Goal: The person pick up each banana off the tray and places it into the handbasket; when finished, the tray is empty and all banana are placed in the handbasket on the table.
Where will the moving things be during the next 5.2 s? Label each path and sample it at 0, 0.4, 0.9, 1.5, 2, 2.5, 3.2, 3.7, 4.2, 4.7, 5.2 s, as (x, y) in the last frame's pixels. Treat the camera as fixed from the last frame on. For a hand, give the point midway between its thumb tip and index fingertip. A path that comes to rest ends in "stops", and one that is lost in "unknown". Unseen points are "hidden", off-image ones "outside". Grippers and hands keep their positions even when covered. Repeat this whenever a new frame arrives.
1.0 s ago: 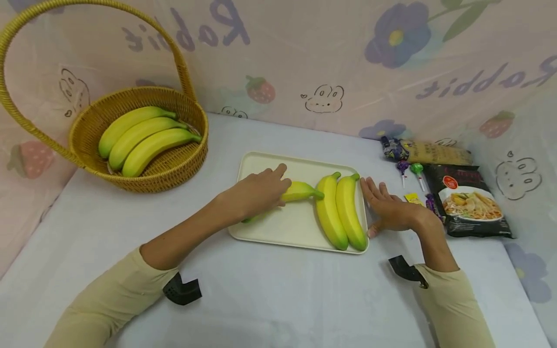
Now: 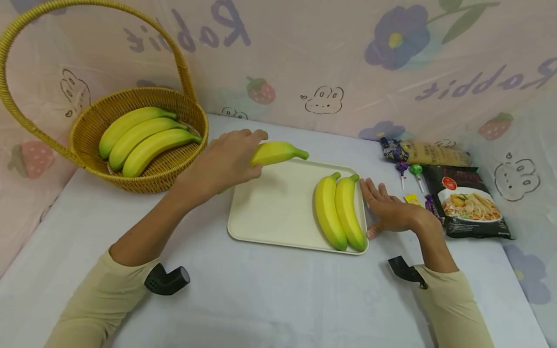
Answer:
yellow banana with green tips: (254, 157) (210, 127) (163, 116) (154, 136) (158, 138) (155, 139) (126, 105) (126, 111) stops
left hand: (264, 154) (220, 121) (170, 111) (157, 132) (160, 141) (161, 141) (131, 103) (122, 107) (130, 111) (134, 107) (177, 90)

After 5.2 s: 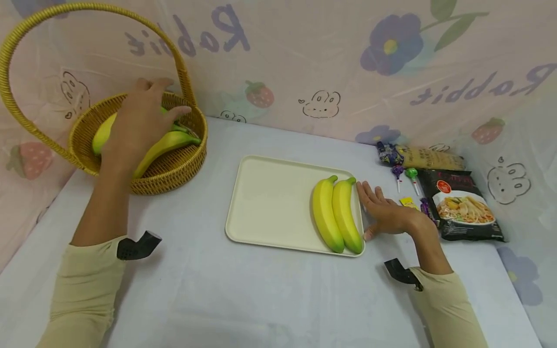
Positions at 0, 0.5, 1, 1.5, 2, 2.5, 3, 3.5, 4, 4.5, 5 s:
yellow banana with green tips: (323, 214) (323, 214) (323, 214) (323, 214) (316, 210) (302, 197) (282, 187) (269, 162) (225, 129) (180, 112) (140, 105)
left hand: (177, 93) (241, 117) (303, 174) (330, 226) (328, 235) (311, 216) (292, 201) (278, 173) (230, 124) (188, 110) (142, 106)

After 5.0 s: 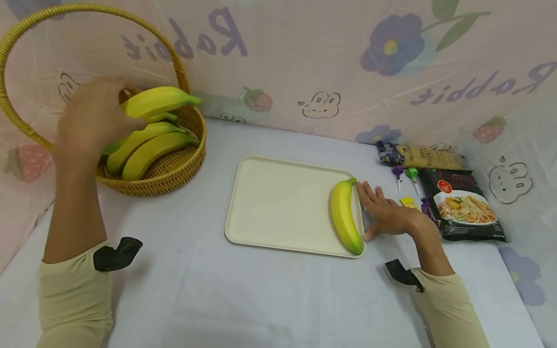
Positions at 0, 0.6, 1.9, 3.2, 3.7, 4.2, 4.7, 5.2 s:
yellow banana with green tips: (138, 106) (135, 121) (146, 128) (135, 144) stops
left hand: (140, 108) (133, 123) (144, 129) (294, 158) (348, 191) (361, 209) (362, 209) (362, 200)

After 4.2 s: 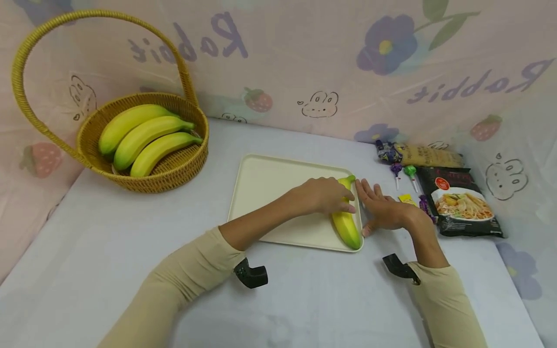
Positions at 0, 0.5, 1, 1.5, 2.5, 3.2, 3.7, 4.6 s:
yellow banana with green tips: (342, 212) (342, 210) (341, 202) (336, 191) (327, 175) (281, 139) (211, 115) (162, 138)
left hand: (359, 205) (360, 206) (359, 196) (355, 190) (332, 171) (289, 140) (220, 113) (160, 139)

